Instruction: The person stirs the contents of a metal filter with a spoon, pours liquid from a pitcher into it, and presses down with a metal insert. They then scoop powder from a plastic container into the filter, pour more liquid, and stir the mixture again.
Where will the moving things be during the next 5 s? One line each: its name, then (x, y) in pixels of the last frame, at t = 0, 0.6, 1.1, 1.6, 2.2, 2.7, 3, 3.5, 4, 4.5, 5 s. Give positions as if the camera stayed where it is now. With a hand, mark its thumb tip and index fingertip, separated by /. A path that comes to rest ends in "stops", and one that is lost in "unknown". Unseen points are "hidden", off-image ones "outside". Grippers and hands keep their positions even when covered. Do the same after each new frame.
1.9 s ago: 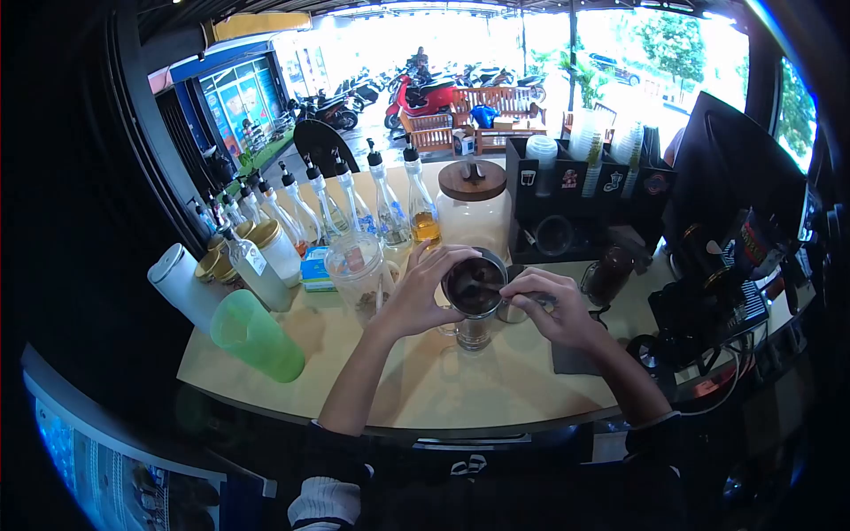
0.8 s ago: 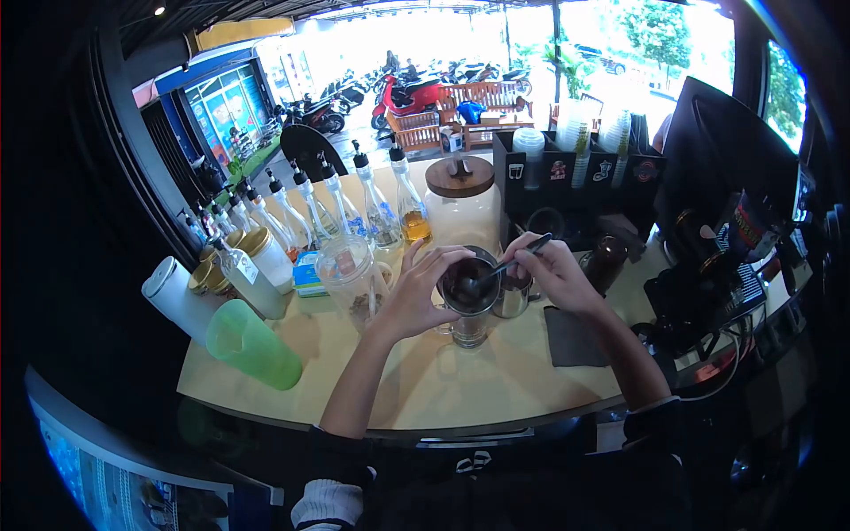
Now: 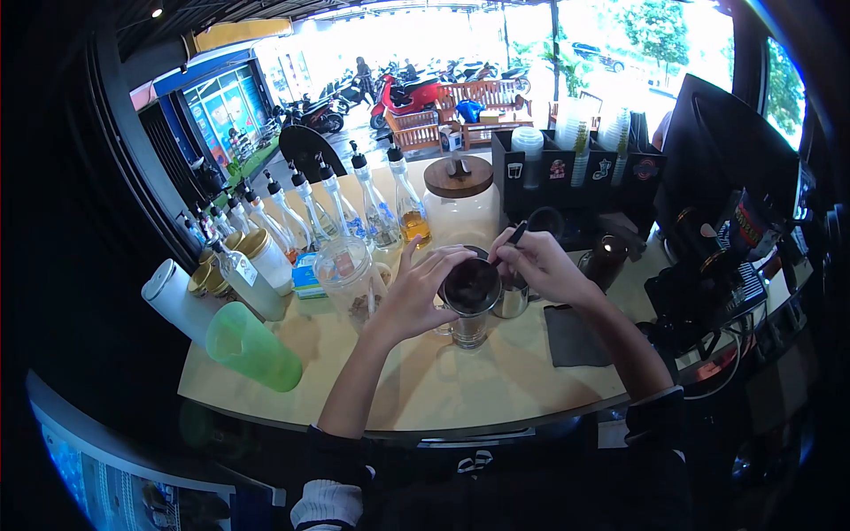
metal spoon: (498, 258) (494, 245) (484, 269) (474, 278) (434, 267) (427, 261) (426, 252) (426, 245) (430, 249) stops
small steel pitcher: (510, 297) (510, 297) (510, 297) (510, 297) (510, 297) (525, 242) (499, 244) (444, 224) (453, 228) (460, 227) (464, 231)
left hand: (464, 312)/(474, 251) (471, 312)/(459, 250) (474, 311)/(456, 244) (459, 279)/(463, 268) (439, 272)/(444, 257) (429, 259)/(430, 245) (439, 256)/(442, 244) (438, 251)/(442, 239) (442, 255)/(445, 242) stops
right hand: (500, 248)/(493, 257) (504, 224)/(495, 231) (477, 264)/(480, 256) (482, 287)/(484, 266) (537, 281)/(537, 282) (547, 244)/(548, 257) (539, 212)/(547, 223) (505, 209)/(522, 212) (496, 213)/(507, 210) stops

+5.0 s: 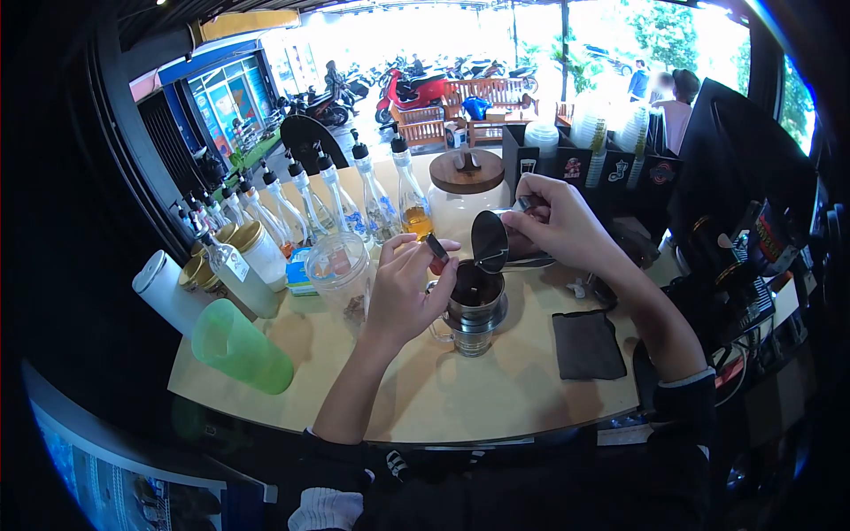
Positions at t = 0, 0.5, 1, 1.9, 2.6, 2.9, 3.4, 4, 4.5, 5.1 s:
metal spoon: (440, 254) (439, 252) (441, 254) (437, 259) (437, 266) (440, 267) (446, 275) (455, 285) (466, 280) (498, 279)
small steel pitcher: (503, 240) (507, 242) (512, 245) (515, 258) (526, 285) (561, 332) (613, 315) (560, 316) (540, 334) (540, 334)
left hand: (452, 258)/(455, 244) (452, 257)/(455, 243) (452, 258)/(455, 244) (441, 257)/(444, 243) (441, 264)/(445, 249) (443, 265)/(447, 251) (452, 275)/(452, 266) (457, 282)/(455, 281) (467, 281)/(466, 272) (474, 296)/(441, 256)
right hand: (506, 212)/(529, 209) (507, 214)/(529, 212) (508, 213)/(531, 208) (505, 211)/(528, 207) (508, 207)/(535, 203) (520, 212)/(546, 207) (558, 229)/(575, 237) (544, 267)/(551, 277) (548, 276)/(555, 259) (516, 285)/(512, 272)

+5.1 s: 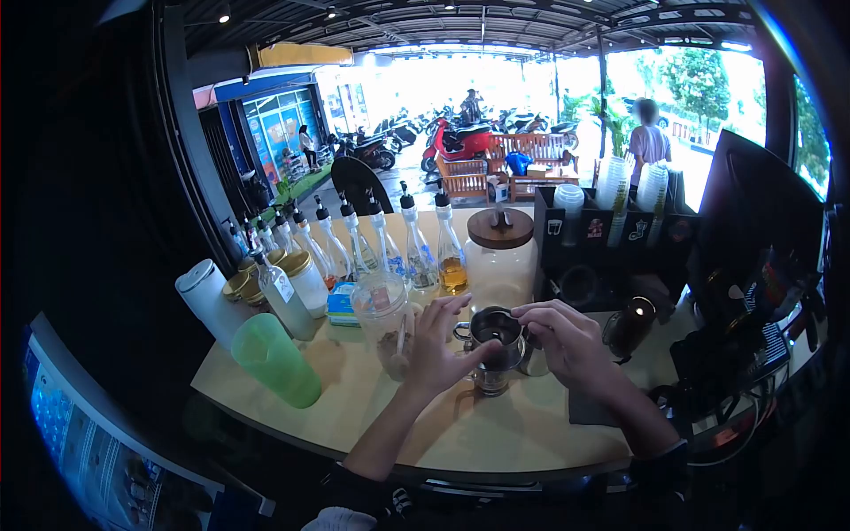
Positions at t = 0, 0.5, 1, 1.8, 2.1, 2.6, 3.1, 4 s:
metal spoon: (513, 320) (512, 334) (506, 333) (504, 340) (505, 344) (512, 336) (515, 343) (528, 332)
left hand: (494, 336)/(469, 299) (513, 353)/(479, 314) (514, 354)/(479, 312) (500, 353)/(488, 297) (497, 353)/(488, 296) (489, 355)/(489, 295) stops
right hand: (527, 326)/(525, 314) (521, 338)/(518, 330) (516, 336)/(514, 329) (517, 363)/(516, 351) (520, 364)/(519, 355) (528, 348)/(525, 341) (526, 351)/(522, 347) (538, 325)/(525, 327)

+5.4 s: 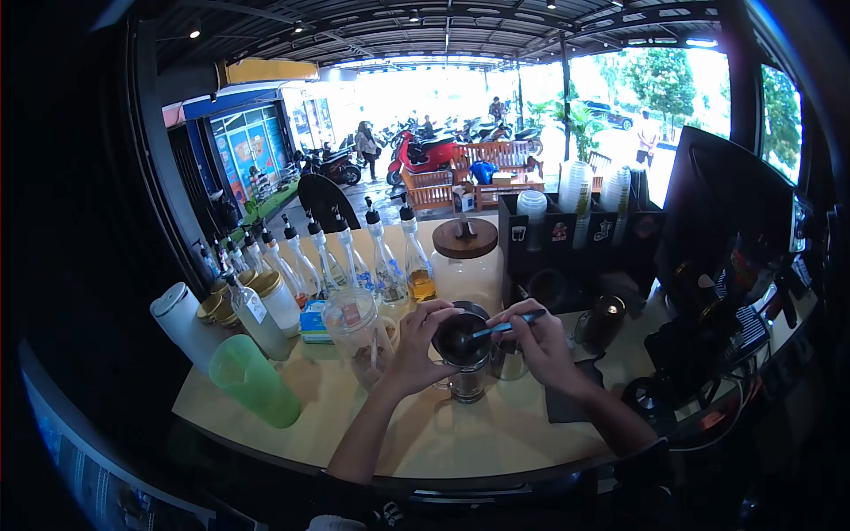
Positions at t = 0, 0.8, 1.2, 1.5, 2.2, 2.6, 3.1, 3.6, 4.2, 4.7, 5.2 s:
metal spoon: (499, 328) (497, 314) (495, 307) (489, 320) (498, 326) (501, 321) (494, 313) (483, 304) (486, 292) (491, 304) (492, 303)
right hand: (512, 315)/(501, 317) (507, 300)/(498, 302) (502, 295)/(495, 297) (493, 306)/(486, 307) (503, 314)/(496, 313) (507, 307)/(498, 313) (495, 304)/(489, 309) (485, 289)/(479, 298) (485, 277)/(479, 288) (490, 290)/(483, 300) (492, 290)/(485, 299)

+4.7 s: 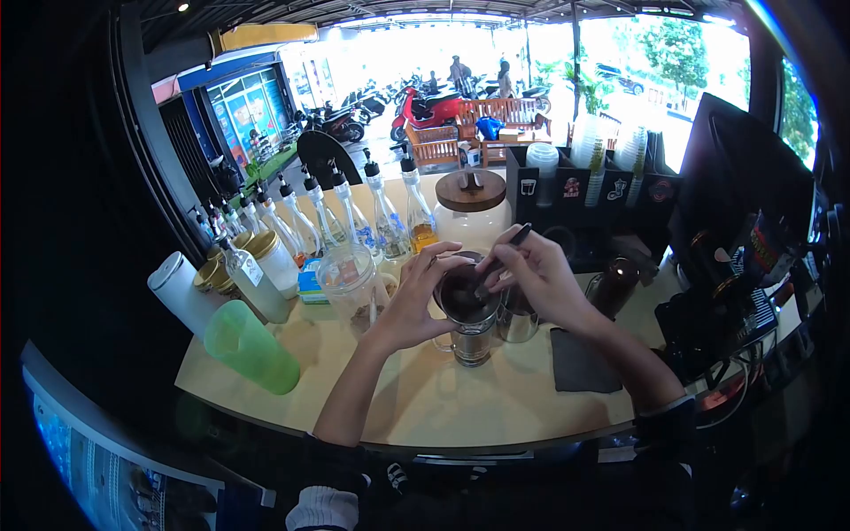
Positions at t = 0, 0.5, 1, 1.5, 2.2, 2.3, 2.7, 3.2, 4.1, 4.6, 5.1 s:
metal spoon: (499, 262) (500, 261) (494, 274) (498, 273) (498, 272) (503, 264) (492, 271) (521, 277) (512, 279) (477, 275) (429, 264)
right hand: (498, 246)/(490, 257) (501, 246)/(492, 256) (491, 264)/(485, 272) (503, 257)/(496, 265) (497, 262)/(494, 261) (504, 247)/(500, 247) (492, 260)/(486, 258) (536, 259)/(524, 265) (522, 269)/(512, 275) (480, 283)/(480, 270) (544, 300)/(546, 306)

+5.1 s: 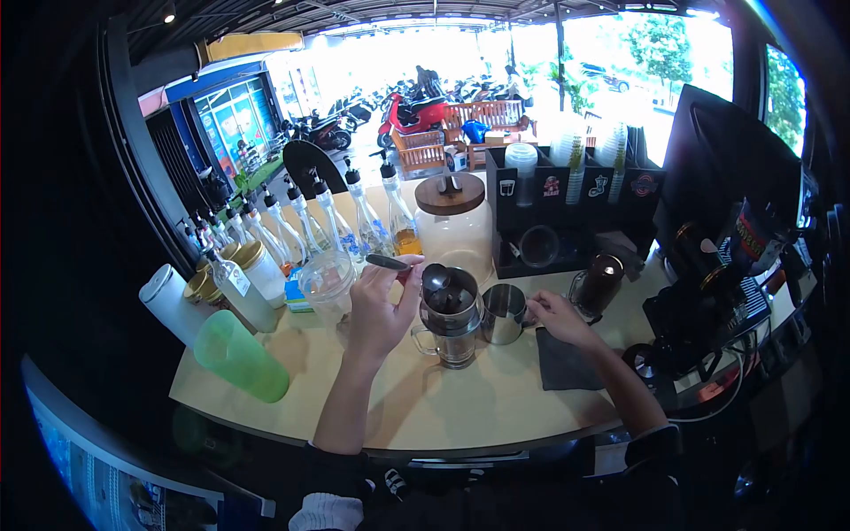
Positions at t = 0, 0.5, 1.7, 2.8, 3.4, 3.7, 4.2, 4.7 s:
metal spoon: (405, 268) (395, 277) (407, 285) (397, 284) (400, 292) (397, 295) stops
small steel pitcher: (503, 313) (519, 282) (457, 260) (459, 259) (448, 259) stops
left hand: (415, 265)/(417, 256) (407, 273)/(406, 264) (418, 281)/(415, 270) (409, 280)/(408, 273) (413, 290)/(414, 283) (414, 293)/(414, 286) (403, 290)/(404, 284) (407, 292)/(408, 287)
right hand: (527, 300)/(530, 305) (545, 265)/(548, 275) (473, 223)/(496, 219) (474, 222)/(497, 215) (464, 221)/(485, 210) (462, 221)/(477, 209) (464, 223)/(490, 215) (460, 225)/(475, 211)

